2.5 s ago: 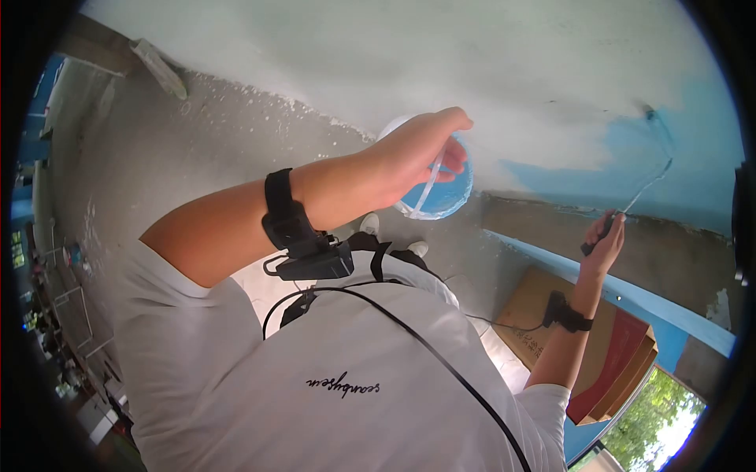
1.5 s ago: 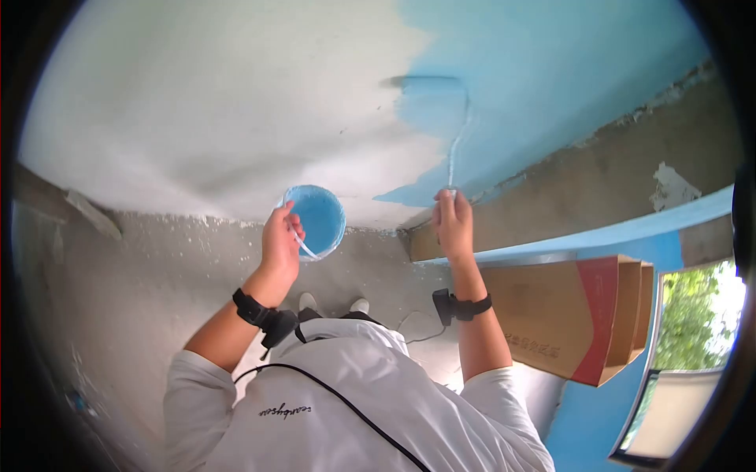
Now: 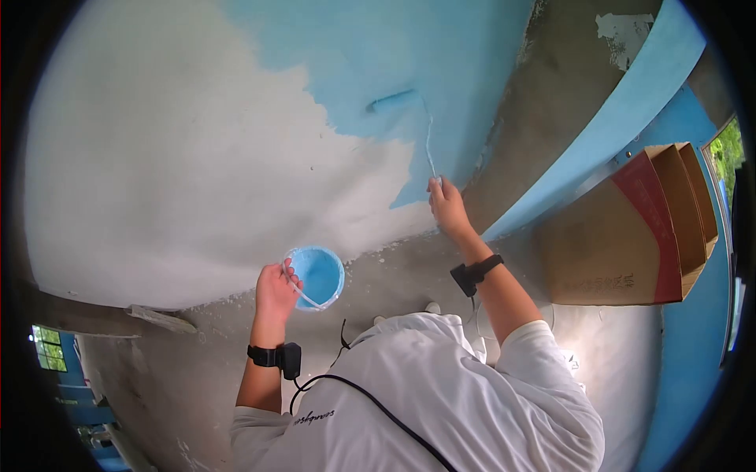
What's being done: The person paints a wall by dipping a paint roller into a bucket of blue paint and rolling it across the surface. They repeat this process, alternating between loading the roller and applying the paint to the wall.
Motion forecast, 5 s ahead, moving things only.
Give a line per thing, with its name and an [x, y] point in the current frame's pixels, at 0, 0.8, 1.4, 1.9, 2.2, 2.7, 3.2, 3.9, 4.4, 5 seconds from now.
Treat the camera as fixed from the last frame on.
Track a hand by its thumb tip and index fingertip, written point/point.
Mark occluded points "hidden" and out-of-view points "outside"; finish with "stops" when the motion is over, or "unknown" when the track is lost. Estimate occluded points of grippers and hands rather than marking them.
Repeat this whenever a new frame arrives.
paint roller with black handle: [428, 142] [434, 163] [434, 146] [429, 183] [424, 171] [434, 161] [415, 172] [408, 178] [404, 192] [400, 165]
left hand: [276, 264]/[287, 262] [277, 262]/[289, 261] [280, 262]/[291, 261] [281, 261]/[292, 261] [279, 263]/[291, 261] [281, 264]/[291, 263] [281, 262]/[292, 260] [289, 266]/[300, 266] [291, 278]/[303, 278] [286, 281]/[297, 278]
right hand: [431, 179]/[429, 193] [440, 193]/[442, 205] [438, 177]/[439, 189] [434, 206]/[436, 220] [427, 199]/[426, 213] [442, 184]/[442, 199] [424, 193]/[423, 204] [417, 189]/[415, 197] [408, 201]/[408, 208] [405, 188]/[403, 198]

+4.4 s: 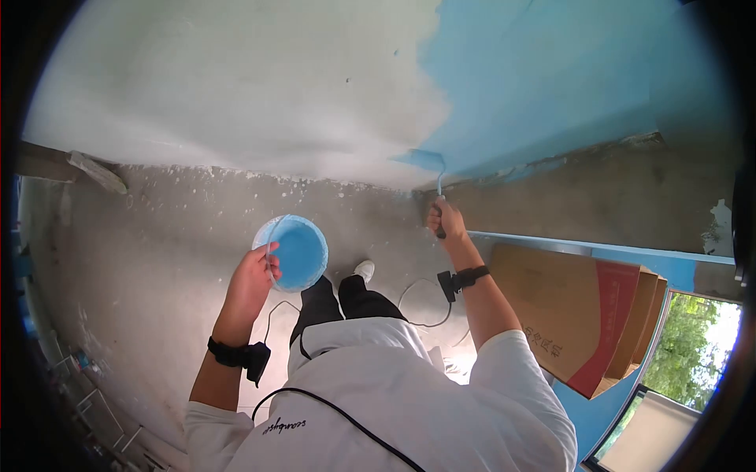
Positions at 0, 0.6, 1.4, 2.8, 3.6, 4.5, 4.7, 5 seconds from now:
small blue paint bucket: [292, 253] [296, 258] [302, 273] [265, 293] [278, 289] [300, 282] [302, 280] [307, 284]
paint roller with black handle: [439, 183] [480, 177] [501, 202] [494, 226] [488, 222] [504, 203] [498, 178] [466, 198]
left hand: [261, 248]/[276, 248] [254, 255]/[270, 251] [253, 258]/[269, 255] [245, 272]/[265, 270] [246, 271]/[265, 265] [257, 258]/[272, 257] [254, 259]/[271, 258] [256, 265]/[273, 262]
right hand: [438, 195]/[433, 203] [470, 211]/[459, 219] [491, 236]/[480, 241] [491, 251]/[480, 257] [486, 249]/[474, 255] [487, 246]/[475, 253] [483, 228]/[474, 232] [455, 234]/[449, 237]

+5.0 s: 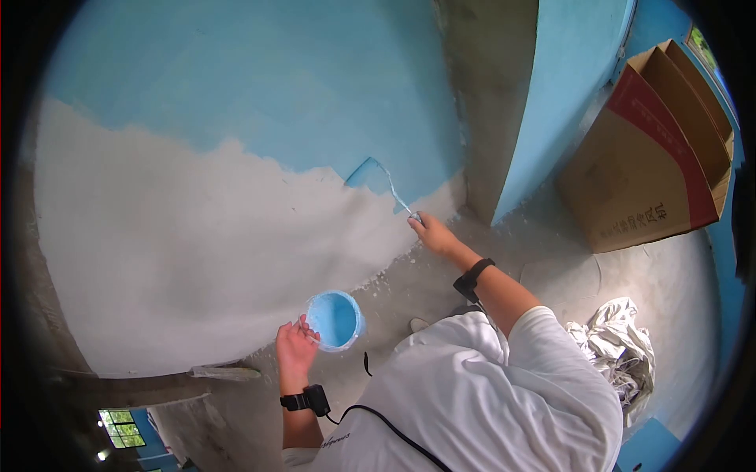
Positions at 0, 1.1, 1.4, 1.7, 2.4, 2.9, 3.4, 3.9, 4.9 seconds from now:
small blue paint bucket: [333, 321] [318, 328] [318, 328] [315, 331] [304, 333] [300, 340] [304, 349] [350, 373] [458, 384]
paint roller with black handle: [393, 192] [409, 168] [410, 172] [406, 173] [372, 162] [378, 242] [355, 335] [383, 348] [472, 359]
left hand: [290, 322]/[303, 318] [284, 329]/[294, 322] [285, 329]/[295, 324] [284, 328]/[294, 322] [273, 329]/[285, 322] [279, 333]/[291, 325] [297, 349]/[309, 341] [329, 373]/[347, 360] [420, 397]/[440, 371]
right hand: [409, 220]/[416, 225] [426, 202]/[431, 214] [425, 204]/[430, 218] [426, 208]/[432, 223] [393, 204]/[403, 219] [403, 279]/[420, 284] [392, 363]/[400, 351] [410, 362]/[417, 359] [524, 358]/[522, 353]

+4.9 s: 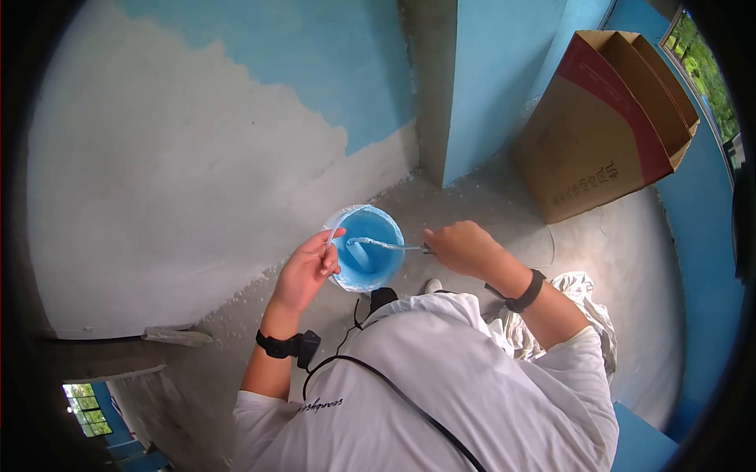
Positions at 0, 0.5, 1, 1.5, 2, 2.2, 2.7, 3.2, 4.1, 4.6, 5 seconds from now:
small blue paint bucket: [364, 248] [363, 240] [368, 239] [358, 236] [338, 250] [334, 262] [327, 302] [290, 310] [287, 260] [301, 260] [292, 258]
paint roller with black handle: [387, 245] [404, 236] [405, 241] [397, 239] [394, 223] [391, 217] [394, 230] [372, 213] [385, 2] hidden hidden
left hand: [322, 252]/[346, 234] [314, 242]/[339, 230] [313, 241]/[337, 226] [311, 232]/[327, 222] [301, 237]/[322, 227] [292, 250]/[313, 235] [278, 289]/[299, 264] [242, 290]/[263, 269] [237, 256]/[250, 236] [248, 255]/[259, 240] [244, 251]/[254, 235]
right hand: [442, 251]/[441, 245] [452, 266]/[462, 262] [452, 270]/[461, 265] [446, 270]/[456, 264] [442, 251]/[452, 244] [448, 241]/[457, 231] [458, 248]/[466, 234] [443, 243]/[447, 229] [462, 74]/[448, 99] unknown

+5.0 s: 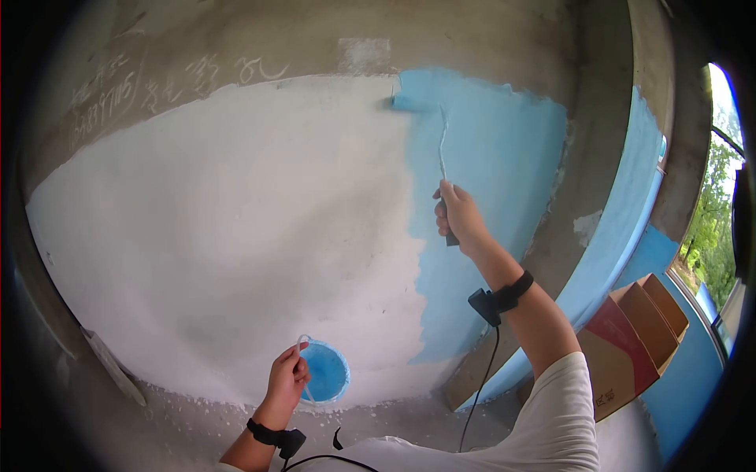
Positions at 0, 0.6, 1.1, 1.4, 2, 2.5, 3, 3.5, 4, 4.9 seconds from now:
small blue paint bucket: [320, 373] [315, 382] [303, 392] [313, 398] [335, 405] [335, 423] [349, 417] stops
paint roller with black handle: [441, 149] [436, 112] [434, 164] [447, 115] [453, 180] [456, 125] [435, 216] [432, 227] [447, 182] [437, 225]
left hand: [296, 349]/[307, 346] [295, 356]/[305, 356] [285, 368]/[296, 368] [291, 372]/[300, 372] [301, 387]/[309, 382] [301, 404]/[305, 398] [314, 402]/[320, 397] [316, 400]/[324, 395] stops
right hand: [444, 181]/[438, 197] [442, 143]/[438, 162] [444, 193]/[442, 213] [453, 145]/[449, 165] [461, 214]/[457, 228] [454, 159]/[444, 169] [439, 248]/[431, 259] [435, 259]/[432, 267] [448, 215]/[443, 228] [441, 260]/[439, 269]

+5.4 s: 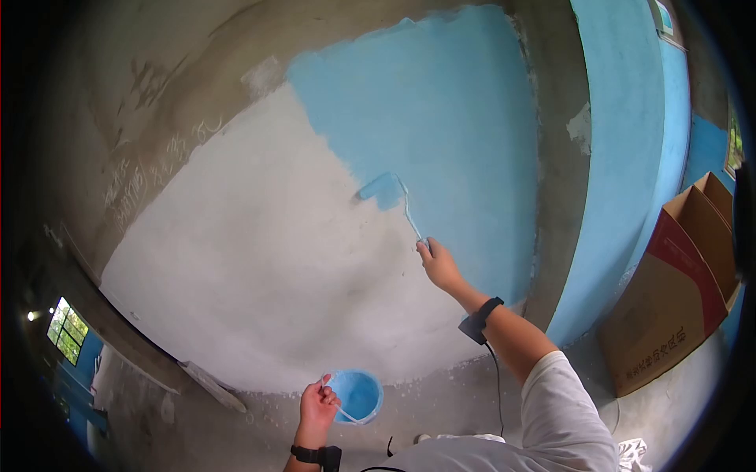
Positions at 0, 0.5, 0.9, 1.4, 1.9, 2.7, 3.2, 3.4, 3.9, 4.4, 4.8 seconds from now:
small blue paint bucket: [353, 396] [350, 398] [349, 399] [348, 396] [342, 393] [321, 384] [325, 384] stops
paint roller with black handle: [406, 211] [426, 243] [422, 203] [432, 239] [414, 206] [396, 203] [411, 245] [407, 240] [345, 112] [369, 151] [394, 211]
left hand: [320, 382]/[327, 378] [318, 384]/[325, 380] [316, 386]/[323, 382] [314, 382]/[322, 379] [316, 378]/[324, 376] [309, 367]/[319, 367] [314, 369]/[321, 372] [312, 365]/[321, 368] stops
right hand: [419, 243]/[425, 253] [430, 272]/[429, 280] [426, 234]/[425, 248] [437, 271]/[437, 282] [418, 240]/[419, 252] [405, 230]/[410, 245] [416, 274]/[418, 286] [416, 267]/[416, 279] [368, 142]/[371, 147] [380, 189]/[393, 196] [403, 245]/[408, 254]

